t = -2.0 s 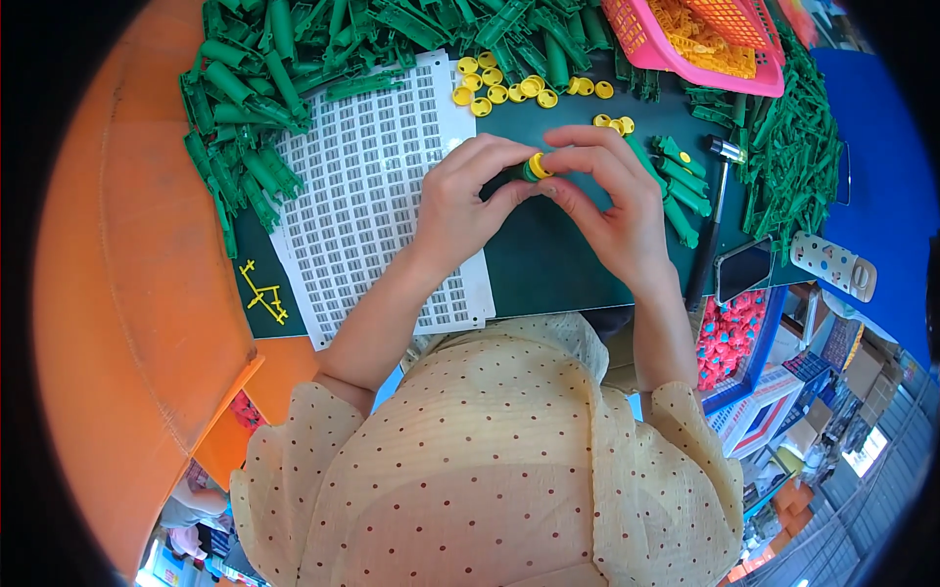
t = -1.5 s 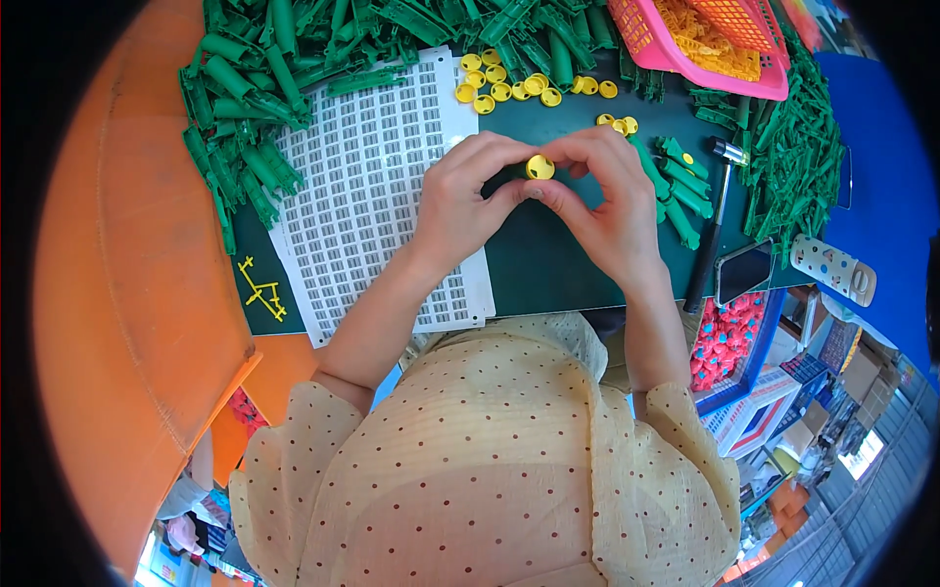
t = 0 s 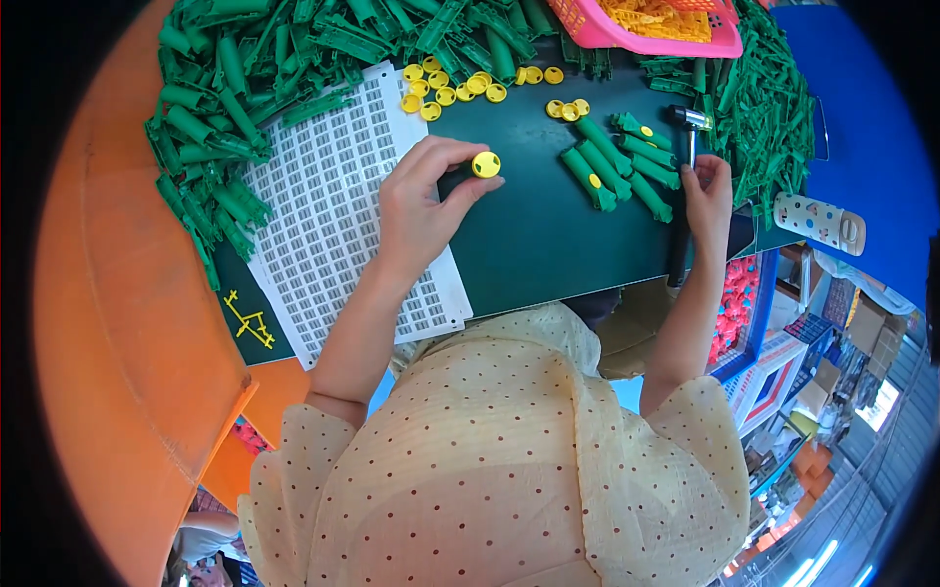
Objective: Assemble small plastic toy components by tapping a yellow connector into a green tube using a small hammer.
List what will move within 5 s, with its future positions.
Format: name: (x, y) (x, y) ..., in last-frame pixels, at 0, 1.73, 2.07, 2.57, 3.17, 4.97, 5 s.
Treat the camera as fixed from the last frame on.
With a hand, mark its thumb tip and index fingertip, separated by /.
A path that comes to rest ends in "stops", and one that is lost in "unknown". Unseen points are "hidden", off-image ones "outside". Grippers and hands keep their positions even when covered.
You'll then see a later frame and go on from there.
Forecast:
small hammer with black handle: (687, 194) (562, 208) stops
green plastic tube: (474, 170) (596, 235) (647, 295) hidden hidden hidden hidden
round yellow connector: (486, 164) (574, 221) hidden hidden hidden hidden hidden
green plastic tube: (589, 178) (589, 178) (589, 178) (551, 181) (487, 171) (497, 179) (497, 179)
round yellow connector: (570, 112) (570, 112) (570, 112) (570, 112) (577, 115) (509, 175) (509, 176)
left hand: (493, 182)/(482, 152) (510, 219)/(510, 177) (488, 174)/(490, 157) (502, 187)/(502, 159) (491, 184)/(493, 151) (497, 191)/(502, 159) (499, 191)/(503, 160)
right hand: (687, 164)/(697, 157) (574, 255)/(576, 212) (658, 263)/(664, 237) (555, 209)/(571, 185) (579, 116)/(581, 100) (508, 192)/(509, 159) (508, 192)/(509, 159)

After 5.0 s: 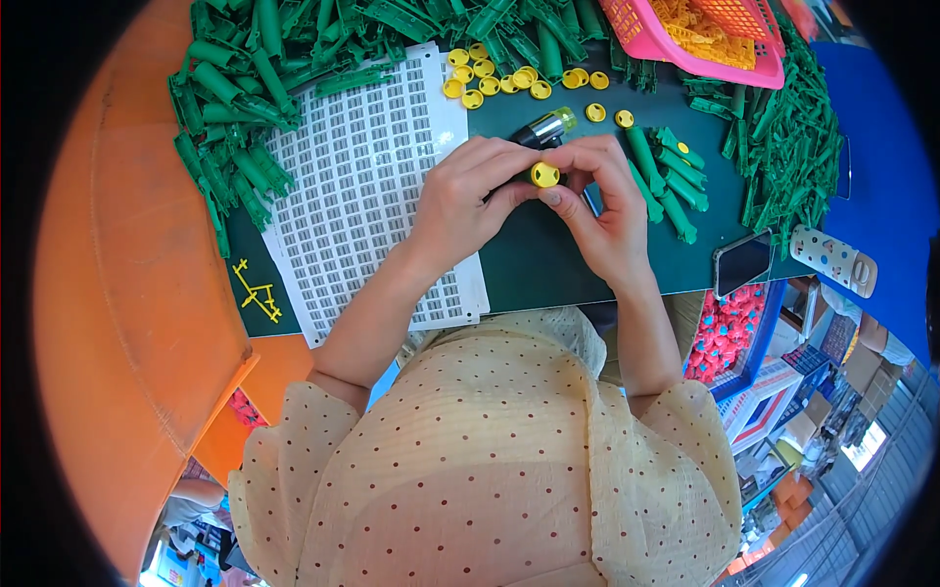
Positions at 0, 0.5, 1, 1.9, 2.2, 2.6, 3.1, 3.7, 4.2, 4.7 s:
small hammer with black handle: (592, 207) (595, 214) (631, 264) (615, 194) stops
green plastic tube: (532, 176) (533, 177) (532, 176) (535, 181) (582, 225) (641, 323) hidden hidden hidden hidden
round yellow connector: (545, 175) (546, 175) (546, 173) (549, 180) (576, 218) (653, 317) hidden hidden hidden hidden
green plastic tube: (645, 160) (645, 160) (645, 160) (645, 160) (645, 160) (645, 160) (642, 151) (525, 163) (524, 174) (481, 149)
round yellow connector: (624, 119) (624, 119) (624, 119) (624, 119) (624, 119) (624, 119) (624, 119) (624, 114) (593, 142) (575, 143)
left hand: (531, 189)/(540, 158) (530, 191)/(541, 159) (529, 189)/(543, 158) (539, 199)/(546, 166) (553, 234)/(565, 199) (546, 207)/(549, 187) (539, 194)/(542, 173) (537, 184)/(536, 139) (530, 192)/(533, 152) (480, 154)/(482, 122)
right hand: (542, 191)/(548, 158) (587, 213)/(594, 182) (617, 262)/(612, 230) (606, 189)/(611, 163) (570, 232)/(581, 207) (703, 297)/(713, 281) (631, 145)/(644, 134) (631, 124)/(630, 109) (587, 160)/(597, 130) (521, 162)/(529, 134)

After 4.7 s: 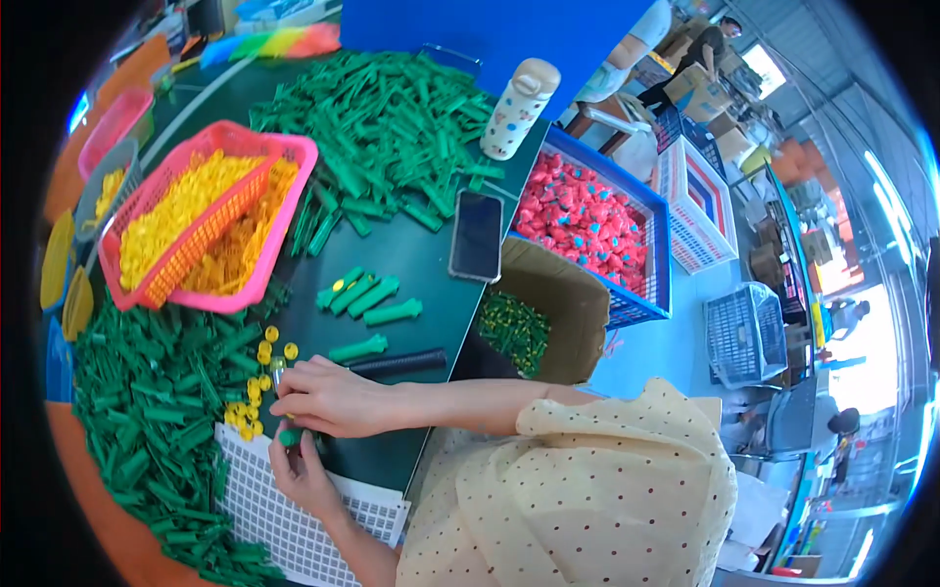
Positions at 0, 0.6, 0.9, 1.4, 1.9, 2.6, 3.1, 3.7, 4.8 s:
left hand: (302, 436)/(282, 421) (288, 438)/(270, 426) stops
right hand: (302, 430)/(284, 418) (399, 341)/(391, 333) (406, 347)/(401, 334) (414, 353)/(399, 338) (402, 402)/(390, 388) (472, 400)/(463, 363) (445, 373)/(444, 327) (472, 394)/(455, 358) (324, 388)/(311, 383)

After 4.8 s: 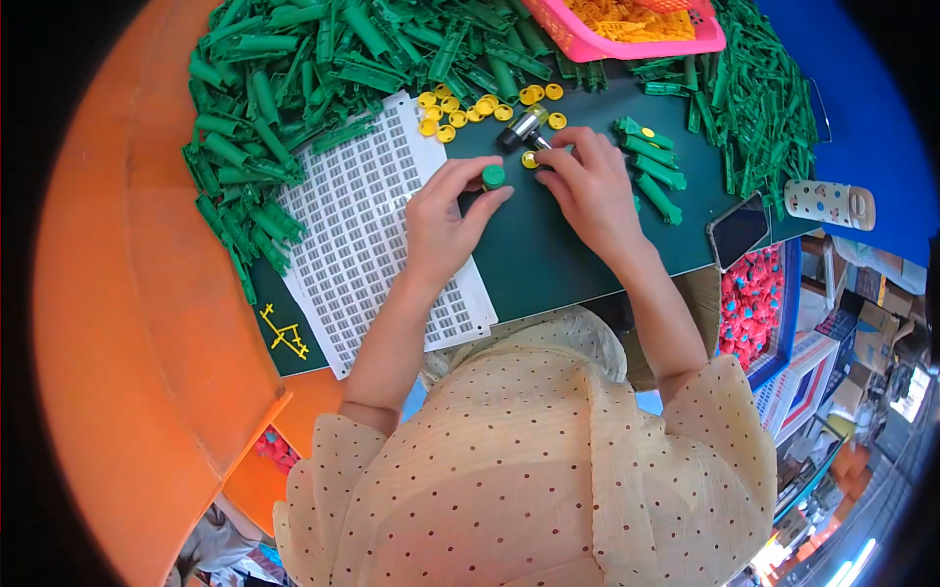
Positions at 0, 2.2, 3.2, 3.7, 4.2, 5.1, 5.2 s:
small hammer with black handle: (585, 201) (585, 201) (585, 201) (585, 192) (618, 181) (609, 190) (599, 186)
green plastic tube: (489, 178) hidden (499, 191) stops
round yellow connector: (530, 158) (511, 188) (510, 188) (508, 187) (512, 186) stops
right hand: (545, 175)/(544, 159) (501, 208)/(514, 175) (561, 148)/(560, 121) (556, 164)/(560, 144) (584, 176)/(594, 162) (591, 172)/(588, 143) (584, 169)/(581, 138)

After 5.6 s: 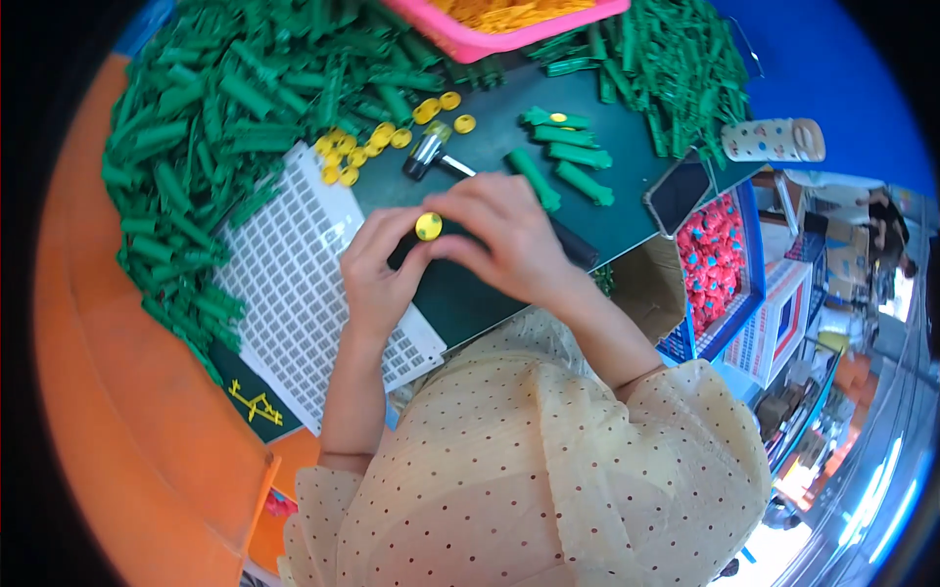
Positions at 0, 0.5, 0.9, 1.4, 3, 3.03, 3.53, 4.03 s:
green plastic tube: (427, 232) (643, 275) hidden hidden hidden hidden hidden hidden
round yellow connector: (427, 226) (639, 268) hidden hidden hidden hidden hidden hidden
green plastic tube: (533, 178) (533, 178) (533, 178) (533, 178) (466, 190) (448, 201) (421, 211) (408, 203)
left hand: (429, 241)/(421, 209) (418, 242)/(421, 220) (401, 230)/(406, 214) (404, 229)/(407, 215) (438, 232)/(423, 202) (439, 232)/(423, 201) (428, 212)/(404, 203) (524, 307)/(518, 285)
right hand: (443, 241)/(436, 201) (630, 279)/(640, 265) (593, 261)/(583, 240) (568, 248)/(572, 235) (482, 207)/(485, 177) (468, 218)/(468, 189) (456, 273)/(444, 266) (510, 317)/(501, 307)

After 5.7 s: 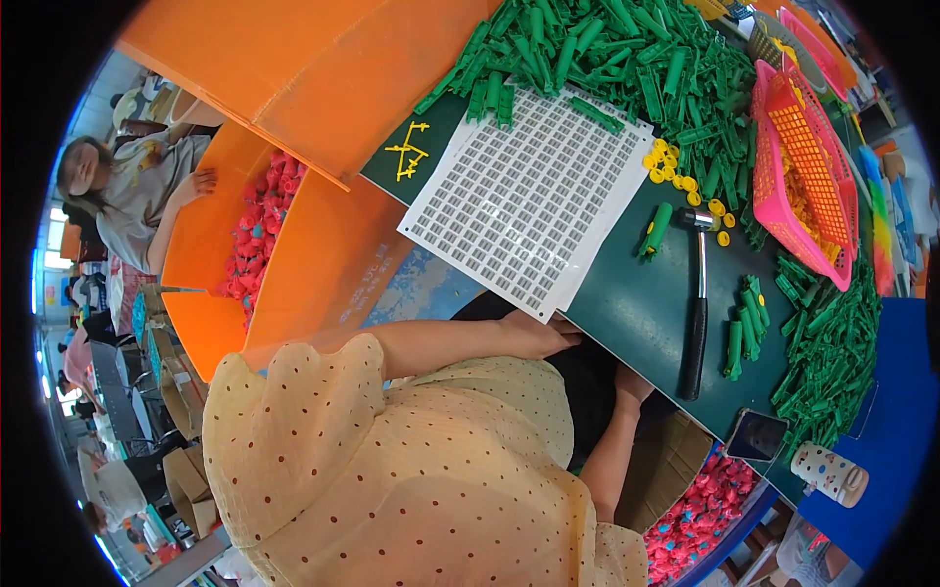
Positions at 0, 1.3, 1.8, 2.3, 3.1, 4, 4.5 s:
right hand: (625, 349)/(633, 342) (623, 348)/(632, 341) (621, 348)/(631, 342) (620, 355)/(627, 348) (589, 336)/(598, 323) stops

